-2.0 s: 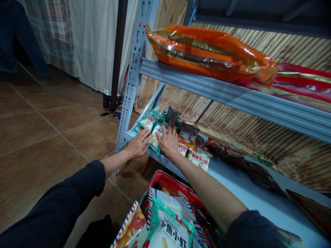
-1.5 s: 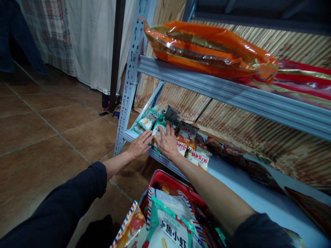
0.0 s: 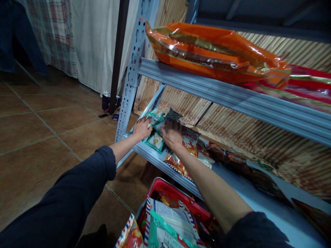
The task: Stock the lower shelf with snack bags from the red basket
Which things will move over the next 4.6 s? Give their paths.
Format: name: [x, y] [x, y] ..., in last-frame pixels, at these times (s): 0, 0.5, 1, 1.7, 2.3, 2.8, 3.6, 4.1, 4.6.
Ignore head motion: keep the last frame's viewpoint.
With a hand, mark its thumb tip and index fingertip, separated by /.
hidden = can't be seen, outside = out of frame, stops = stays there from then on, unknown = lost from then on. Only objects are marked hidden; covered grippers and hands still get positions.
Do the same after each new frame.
left hand: [151, 126]/[151, 117] [150, 123]/[148, 114] [149, 122]/[146, 115] [153, 124]/[147, 117] [153, 126]/[146, 117] [151, 125]/[145, 118] [152, 150]/[153, 138] [149, 150]/[153, 143] [149, 150]/[153, 143]
right hand: [162, 128]/[167, 122] [163, 130]/[165, 123] [164, 130]/[165, 122] [163, 123]/[167, 120] [162, 122]/[167, 118] [163, 122]/[168, 119] [157, 132]/[163, 124] [159, 135]/[164, 128] [157, 142]/[159, 129]

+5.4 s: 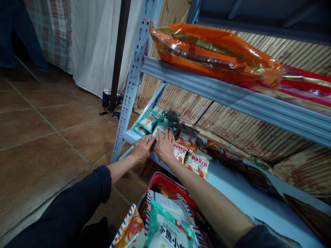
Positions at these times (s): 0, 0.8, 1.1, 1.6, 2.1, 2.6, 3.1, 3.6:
teal and white snack bag: hidden outside outside outside outside outside [246, 245] [207, 191]
left hand: [150, 145]/[155, 139] [153, 153]/[159, 149] [181, 183]/[186, 184] outside outside outside outside [218, 229]/[210, 191]
right hand: [158, 140]/[159, 130] [168, 150]/[164, 139] [192, 177]/[183, 164] outside/[282, 231] outside/[263, 236] outside outside/[261, 228] [253, 216]/[244, 186]

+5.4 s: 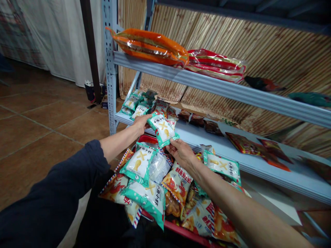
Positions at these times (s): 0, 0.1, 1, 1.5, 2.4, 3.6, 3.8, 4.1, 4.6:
teal and white snack bag: [163, 130] [163, 131] [161, 131] [164, 126] [156, 129] [158, 126] [157, 128] [157, 129] [162, 126]
right hand: [169, 139]/[174, 143] [168, 139]/[172, 142] [164, 142]/[171, 145] [167, 139]/[171, 139] [166, 134]/[167, 133] [165, 137]/[167, 138] [168, 133]/[166, 133] [167, 135]/[167, 134] [171, 133]/[172, 132]

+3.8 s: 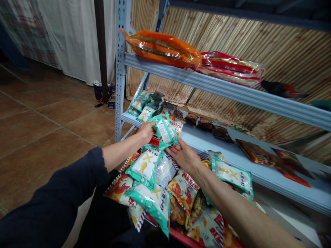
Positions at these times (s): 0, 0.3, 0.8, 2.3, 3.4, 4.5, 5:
teal and white snack bag: [164, 131] [165, 132] [170, 129] [160, 128] [161, 120] [154, 118] [162, 106]
left hand: [157, 121]/[157, 121] [160, 121]/[158, 122] [160, 121]/[159, 123] [157, 119]/[159, 118] [156, 121]/[155, 120] [148, 123]/[147, 123] [147, 119]/[147, 119]
right hand: [176, 137]/[173, 136] [174, 139]/[175, 137] [179, 136]/[179, 135] [171, 135]/[171, 134] [165, 120]/[163, 120] [154, 119]/[155, 118] [162, 107]/[163, 106]

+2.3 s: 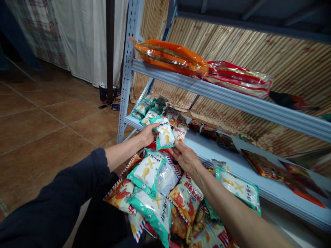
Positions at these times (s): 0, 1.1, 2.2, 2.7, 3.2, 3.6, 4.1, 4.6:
teal and white snack bag: [164, 134] [163, 123] [154, 119] [164, 110] [161, 104] [159, 104] [157, 103] [160, 100]
left hand: [161, 124]/[163, 123] [159, 126]/[159, 125] [152, 127]/[151, 128] [150, 124]/[151, 123] [151, 119]/[153, 115] [153, 108]/[155, 106] [151, 109]/[153, 107] [154, 108]/[153, 105]
right hand: [174, 142]/[175, 140] [169, 125]/[167, 125] [158, 124]/[159, 123] [166, 112]/[167, 111] [162, 104]/[165, 103] [161, 105]/[162, 104] [160, 107]/[162, 104] [162, 108]/[165, 104]

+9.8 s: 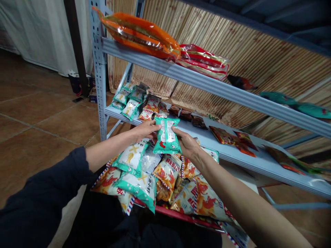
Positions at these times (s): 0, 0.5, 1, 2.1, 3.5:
teal and white snack bag: [167, 135] [161, 132] [159, 133] [156, 127] [159, 124]
left hand: [163, 127]/[163, 128] [158, 122]/[157, 123] [155, 118]/[155, 119] [145, 115]/[146, 115] [146, 113]/[147, 113]
right hand: [171, 129]/[167, 128] [166, 132]/[162, 128] [164, 138]/[161, 135] [165, 138]/[169, 136] [171, 135]/[174, 131]

